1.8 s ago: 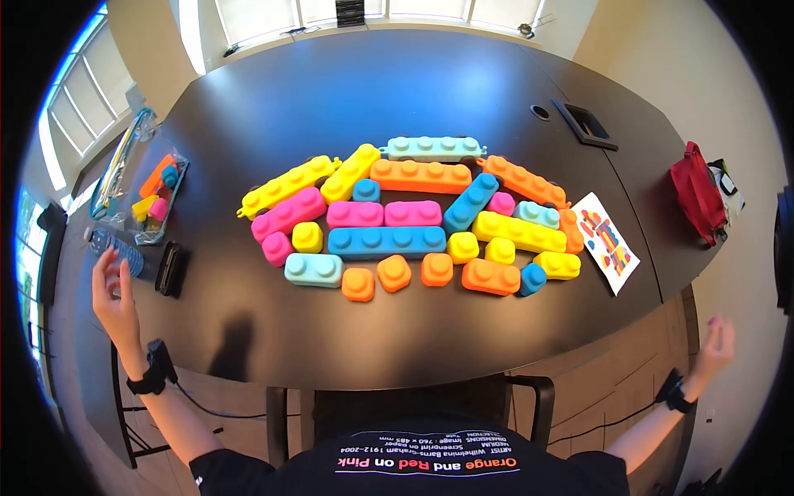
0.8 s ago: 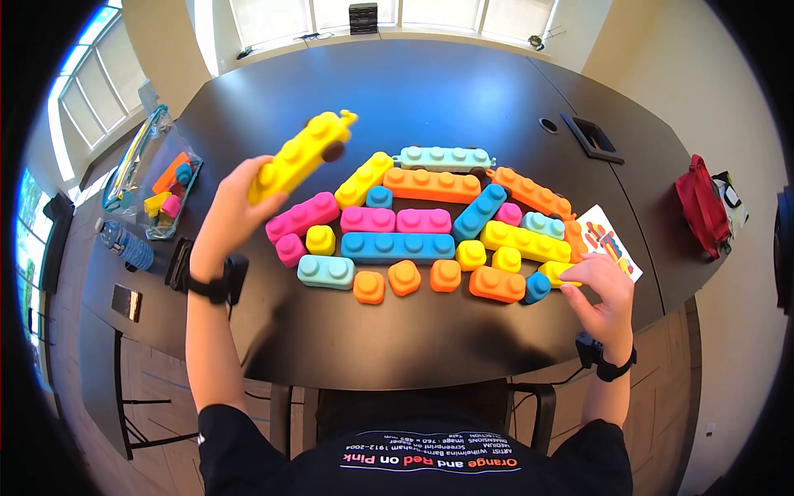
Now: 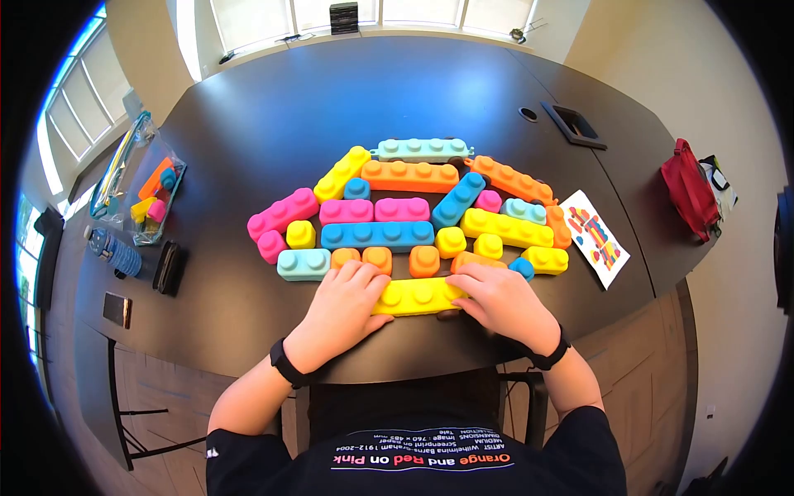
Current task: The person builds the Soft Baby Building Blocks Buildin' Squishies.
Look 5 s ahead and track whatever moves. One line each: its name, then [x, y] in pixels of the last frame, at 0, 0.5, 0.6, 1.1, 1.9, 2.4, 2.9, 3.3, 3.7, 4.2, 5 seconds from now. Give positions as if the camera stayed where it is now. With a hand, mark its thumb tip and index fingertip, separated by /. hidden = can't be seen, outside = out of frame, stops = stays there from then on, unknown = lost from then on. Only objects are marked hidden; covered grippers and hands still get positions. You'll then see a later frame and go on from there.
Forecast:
pink single-stud block: [272, 246] [272, 246] [272, 246] [270, 246] [349, 296] stops
pink three-stud block: [283, 213] [283, 213] [283, 213] [283, 213] [283, 213] [283, 213] [283, 213] [283, 213] [285, 214] [280, 194] [421, 285]
left hand: [384, 316]/[390, 279] [377, 310]/[375, 275] [358, 287]/[355, 257] [270, 254]/[265, 230] [342, 312]/[348, 279] [359, 309]/[353, 276] [360, 312]/[360, 274] [360, 309]/[360, 273] [279, 230]/[268, 199] [256, 216]/[252, 190] [355, 308]/[354, 264]
right hand: [458, 299]/[454, 280] [455, 294]/[451, 276] [456, 293]/[452, 276] [453, 292]/[449, 278] [452, 298]/[445, 281] [454, 300]/[448, 282] [453, 300]/[447, 284] [450, 300]/[446, 281] [454, 295]/[451, 271] [464, 275]/[461, 249] [454, 290]/[448, 263]

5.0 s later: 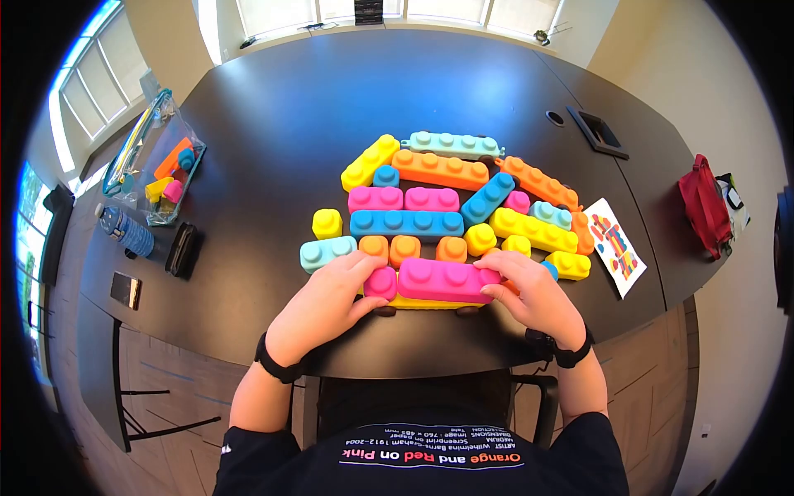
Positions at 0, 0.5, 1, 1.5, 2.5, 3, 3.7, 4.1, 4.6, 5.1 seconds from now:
yellow single-stud block: [326, 223] [326, 223] [326, 223] [326, 223] [407, 277] stops
left hand: [383, 302]/[386, 256] [382, 303]/[384, 270] [382, 302]/[386, 267] [370, 283]/[374, 256] [403, 296]/[410, 257] [402, 302]/[406, 262] [402, 299]/[406, 258] [397, 300]/[398, 258] [383, 287]/[382, 247] [319, 268]/[319, 238]
right hand: [485, 289]/[481, 262] [467, 297]/[461, 269] [482, 298]/[479, 267] [481, 298]/[481, 270] [470, 299]/[471, 272] [471, 297]/[471, 272] [470, 298]/[472, 272] [468, 297]/[470, 268] [468, 298]/[469, 268] [481, 298]/[481, 264]

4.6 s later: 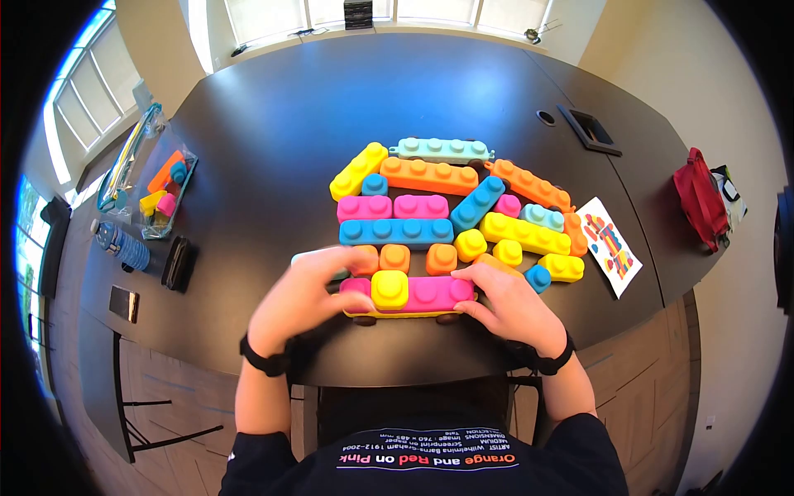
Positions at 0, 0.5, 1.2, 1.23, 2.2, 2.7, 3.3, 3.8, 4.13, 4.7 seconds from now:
pink three-stud block: [428, 294] [427, 295] [434, 301] [434, 301] [427, 310] [431, 310] [422, 312] [416, 313] [428, 312] [413, 312]
light blue two-stud block: [301, 257] [319, 266] [437, 269] [441, 268] [445, 288] [449, 289] [443, 290] [437, 290] [454, 289] [447, 292]
orange single-stud block: [365, 258] [365, 258] [365, 258] [365, 258] [365, 258] [365, 258] [363, 259] [368, 240] [422, 286] [419, 283]
left hand: [372, 297]/[369, 258] [310, 279]/[309, 248] [409, 290]/[411, 234] [405, 293]/[407, 235] [383, 309]/[383, 264] [367, 306]/[359, 265] [359, 269]/[355, 245] [364, 255]/[360, 218] [416, 304]/[423, 265] [390, 259]/[393, 240]
right hand: [457, 305]/[458, 275] [471, 305]/[469, 271] [452, 287]/[450, 237] [455, 287]/[454, 238] [451, 301]/[445, 267] [471, 301]/[464, 257] [462, 301]/[456, 265] [453, 305]/[450, 266] stops

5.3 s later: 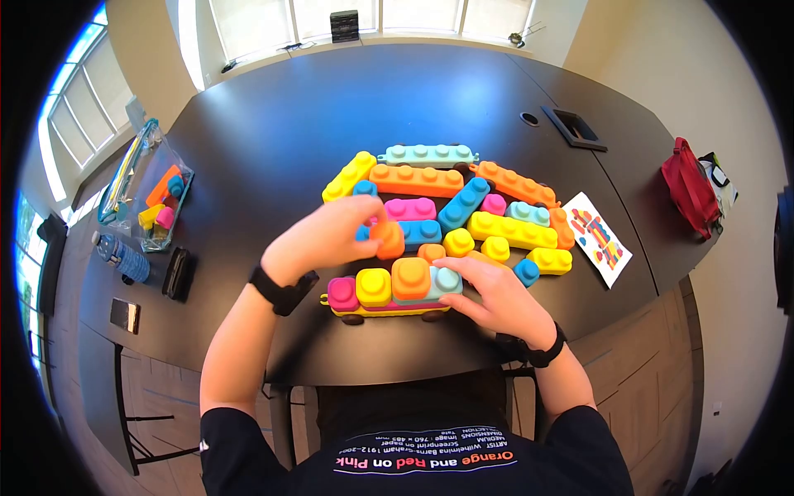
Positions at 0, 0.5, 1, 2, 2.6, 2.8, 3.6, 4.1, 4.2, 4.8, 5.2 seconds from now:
yellow wheeled base block: [391, 312] [389, 316] [392, 315] [274, 254] [286, 245] stops
pink single-stud block: [342, 294] [343, 308] [291, 289] [228, 263] [243, 255] stops
pink three-stud block: [407, 306] [406, 309] [407, 308] [276, 241] [288, 232] stops
yellow single-stud block: [373, 286] [373, 299] [372, 287] [238, 244] [251, 234] stops
light blue two-stud block: [438, 284] [434, 291] [420, 301] [277, 225] [290, 219] stops
orange single-stud block: [411, 278] [409, 286] [409, 278] [252, 214] [266, 207] stops
orange single-stud block: [386, 239] [445, 247] [448, 273] [278, 196] [291, 190] stops
light blue wheeled base block: [428, 155] [428, 155] [428, 155] [428, 155] [428, 155] [428, 155] [433, 156] [436, 152] [444, 135] [414, 295] [414, 295]
left hand: [375, 239]/[381, 217] [416, 270]/[427, 219] [375, 305]/[382, 267] [250, 261]/[238, 221] [263, 255]/[250, 210] [247, 234]/[217, 187] [408, 151]/[410, 138] [415, 163]/[415, 143] [425, 149]/[421, 130] [379, 309]/[392, 272] [389, 315]/[393, 281]
right hand: [443, 298]/[439, 260] [447, 269]/[449, 218] [451, 293]/[450, 254] [460, 298]/[458, 274] [480, 282]/[479, 276] [492, 278]/[492, 269] [653, 228]/[653, 243] [629, 249]/[630, 257] [618, 244]/[621, 251] [535, 268]/[545, 267] [464, 312]/[457, 284]

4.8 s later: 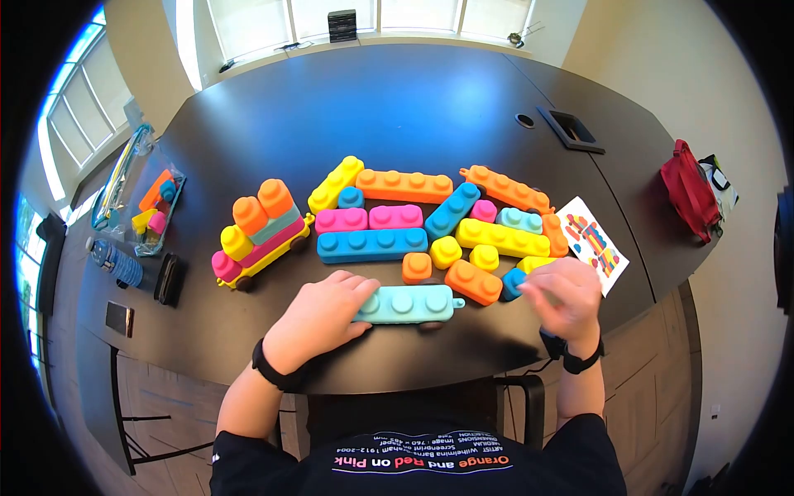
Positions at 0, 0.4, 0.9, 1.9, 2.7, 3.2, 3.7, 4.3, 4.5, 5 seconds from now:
light blue wheeled base block: [397, 305] [398, 305] [393, 306] [395, 308] [394, 323] [397, 320] stops
orange four-stud block: [404, 186] [404, 186] [404, 186] [408, 176] [393, 301] [397, 298] stops
left hand: [361, 319]/[374, 283] [373, 324]/[377, 290] [359, 324]/[358, 294] [372, 171]/[382, 158] [358, 319]/[357, 284] [358, 311]/[354, 279] [359, 316]/[356, 287] [362, 313]/[359, 284] [355, 294]/[352, 269] [350, 203]/[342, 190]
right hand: [522, 281]/[532, 280] [448, 323]/[441, 295] [443, 318]/[432, 294] [447, 316]/[439, 285] [444, 314]/[439, 276] [449, 306]/[447, 273] [448, 311]/[445, 281] [446, 302]/[447, 276] stops

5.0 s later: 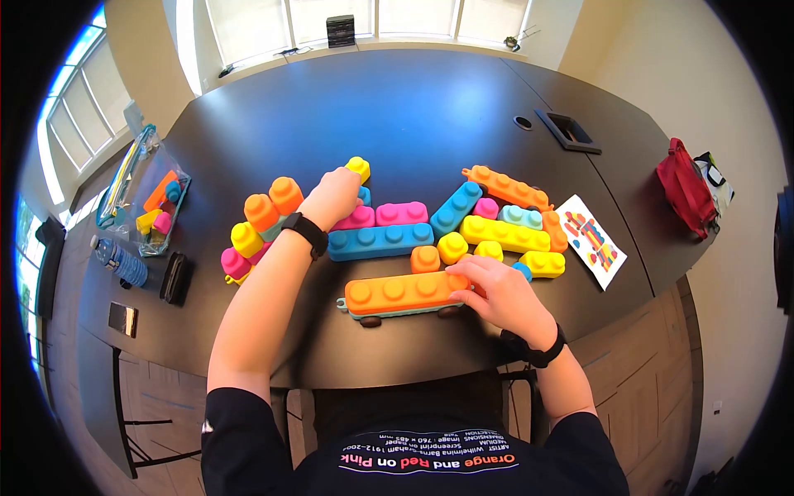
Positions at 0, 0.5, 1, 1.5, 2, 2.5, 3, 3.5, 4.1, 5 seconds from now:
dark blue single-stud block: [362, 196] [345, 256] [357, 287] stops
yellow three-stud block: [355, 170] [355, 170] [355, 170] [355, 170] [355, 170] [355, 170] [353, 175] [393, 162] [427, 263] [427, 282]
left hand: [356, 201]/[348, 190] [346, 256]/[332, 236] [362, 291]/[353, 267] [373, 309]/[362, 272] [372, 305]/[363, 270] [373, 305]/[364, 270] [342, 184]/[340, 185] [363, 169]/[371, 156] [358, 283]/[366, 240] [361, 301]/[361, 269]
right hand: [454, 294]/[454, 270] [454, 293]/[453, 269] [453, 294]/[453, 270] [453, 293]/[452, 270] [493, 255]/[492, 237] [526, 210]/[529, 192] [499, 253]/[501, 234] [489, 249]/[487, 218] [463, 278]/[460, 242] [448, 298]/[439, 263]

